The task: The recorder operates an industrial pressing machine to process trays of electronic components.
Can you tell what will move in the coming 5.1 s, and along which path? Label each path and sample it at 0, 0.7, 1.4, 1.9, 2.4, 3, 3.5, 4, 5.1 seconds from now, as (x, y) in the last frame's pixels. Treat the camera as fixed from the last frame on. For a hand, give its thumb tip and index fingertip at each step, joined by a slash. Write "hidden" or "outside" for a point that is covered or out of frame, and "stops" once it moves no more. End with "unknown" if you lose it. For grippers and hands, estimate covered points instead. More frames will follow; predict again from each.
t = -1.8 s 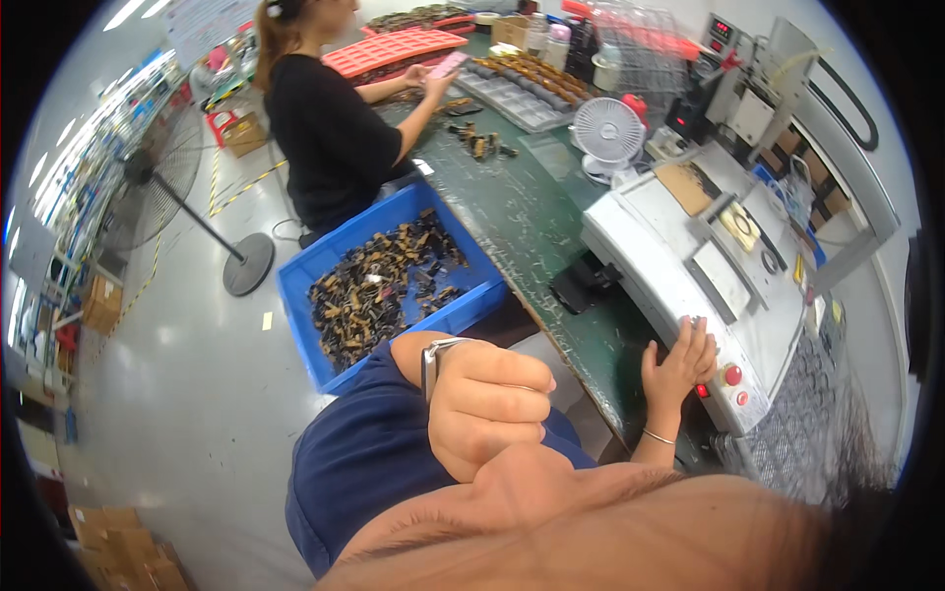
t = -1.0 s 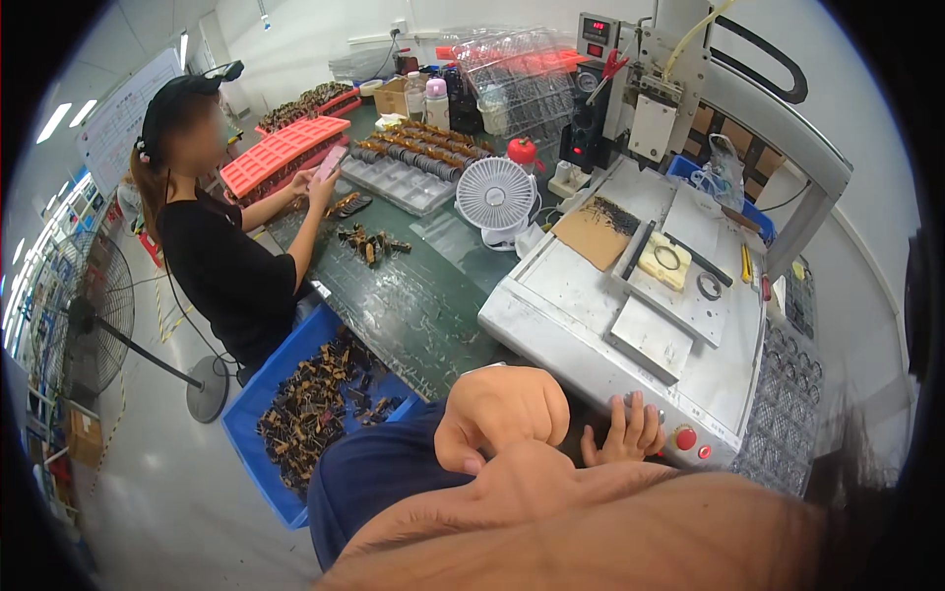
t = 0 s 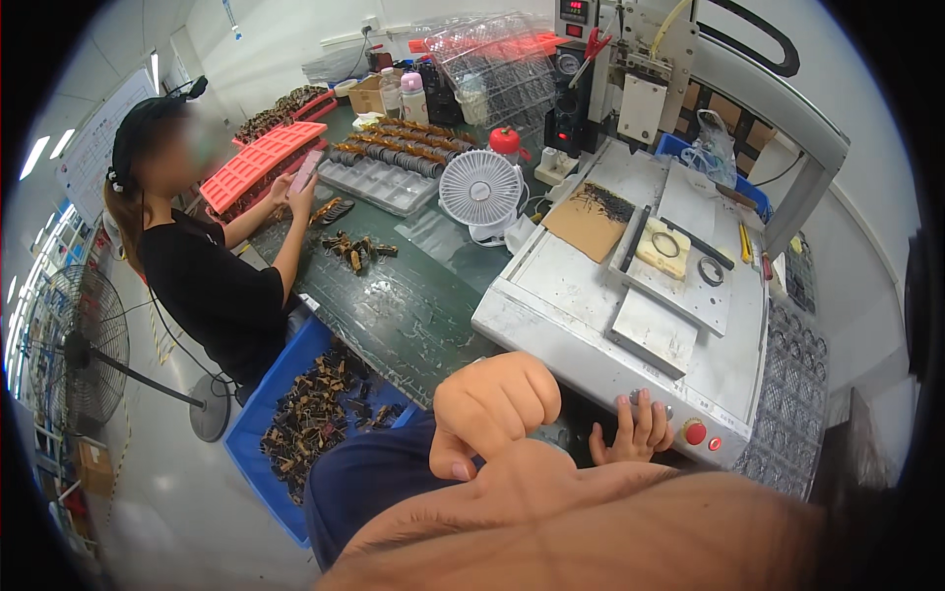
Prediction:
left hand: (494, 463)/(498, 462) (496, 466)/(505, 465) (458, 460)/(493, 472) (473, 458)/(500, 463) (494, 458)/(503, 461) (456, 469)/(539, 451) (441, 474)/(522, 470) (473, 467)/(513, 469) (481, 462)/(511, 469)

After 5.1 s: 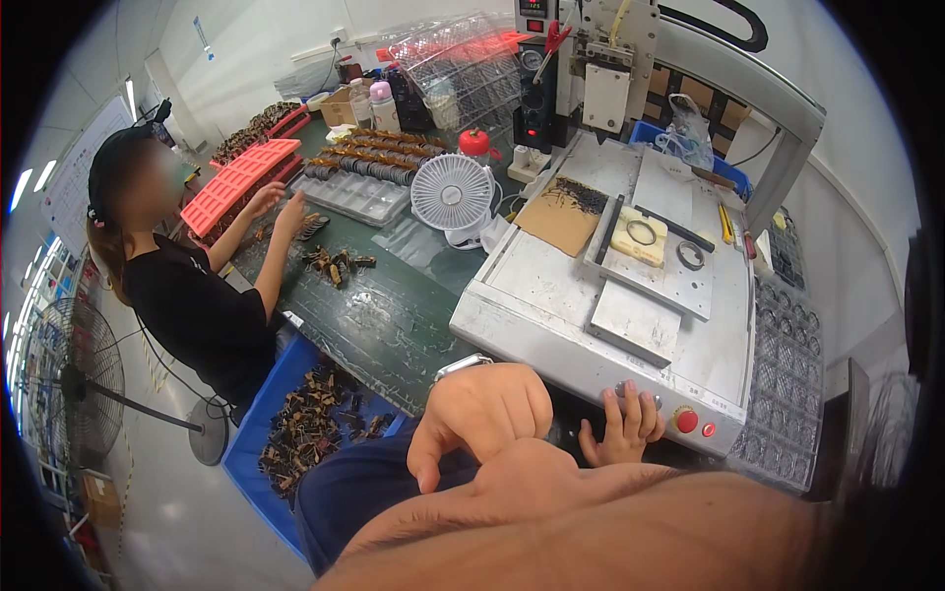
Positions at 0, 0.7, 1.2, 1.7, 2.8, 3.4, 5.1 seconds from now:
left hand: (457, 468)/(487, 474) (516, 439)/(536, 440) (546, 471)/(565, 458) (530, 461)/(546, 444) (483, 459)/(474, 448) (487, 438)/(484, 428) (470, 454)/(472, 450)

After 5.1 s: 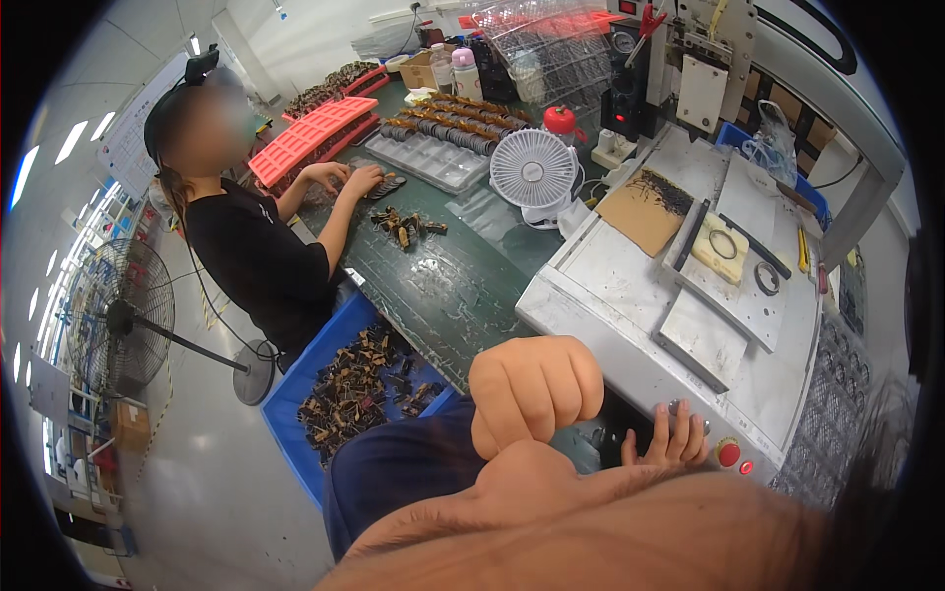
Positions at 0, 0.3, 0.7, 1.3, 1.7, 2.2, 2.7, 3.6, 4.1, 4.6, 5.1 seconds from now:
left hand: (511, 460)/(514, 457) (509, 462)/(505, 457) (517, 457)/(512, 461) (508, 455)/(508, 450) (508, 455)/(511, 450) (510, 459)/(512, 452) (516, 457)/(513, 450) (522, 447)/(516, 444) (520, 453)/(516, 452) (525, 458)/(525, 454) (530, 447)/(537, 449)

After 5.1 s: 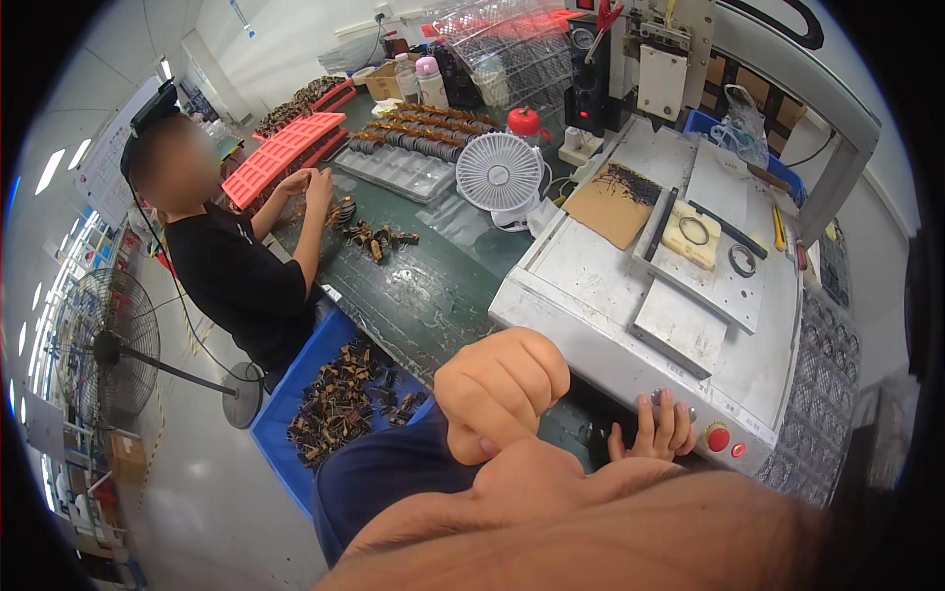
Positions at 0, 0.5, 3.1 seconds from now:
left hand: (505, 450)/(512, 451) (494, 443)/(509, 451) (516, 468)/(514, 470)

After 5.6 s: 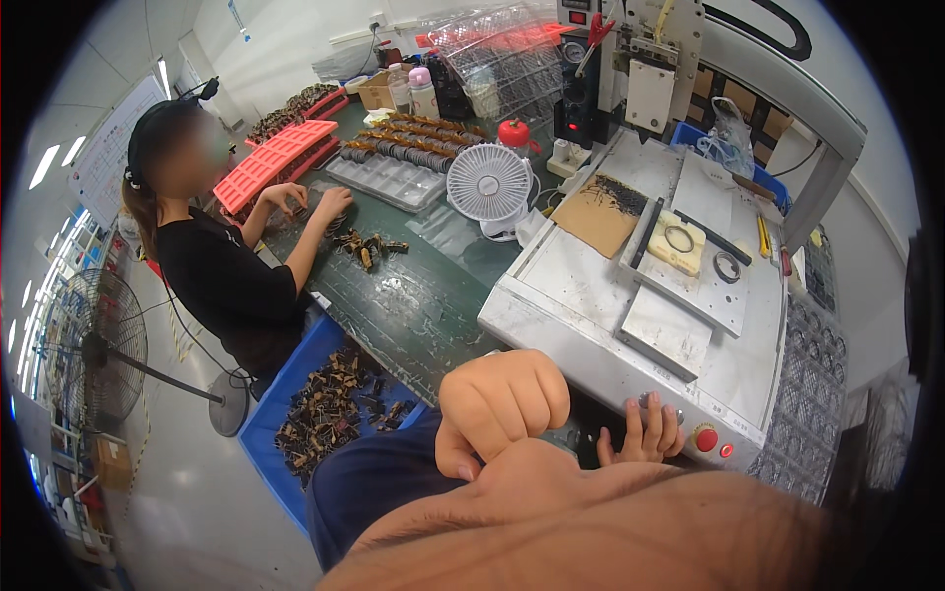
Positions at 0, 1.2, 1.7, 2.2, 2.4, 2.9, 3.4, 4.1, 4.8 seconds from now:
left hand: (493, 459)/(494, 460) (471, 476)/(504, 464) (508, 462)/(501, 460) (468, 475)/(506, 466) (492, 471)/(502, 461) (467, 478)/(502, 470) (539, 504)/(581, 527) (585, 535)/(609, 565) (484, 478)/(540, 495)

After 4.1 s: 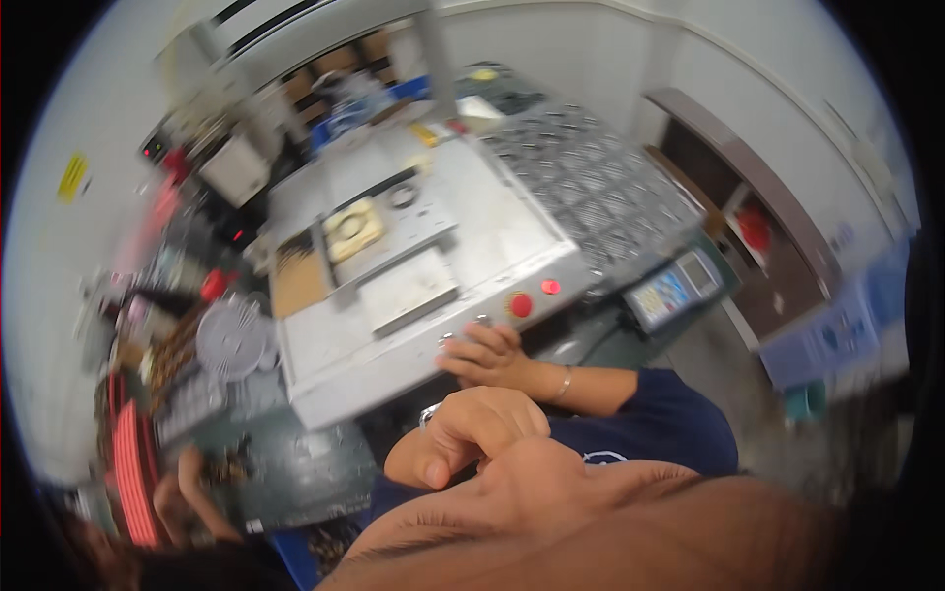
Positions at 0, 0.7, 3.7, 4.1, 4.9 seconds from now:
left hand: (452, 500)/(515, 487) (359, 537)/(400, 509) (353, 538)/(385, 501) (355, 542)/(385, 502) (377, 516)/(381, 504)

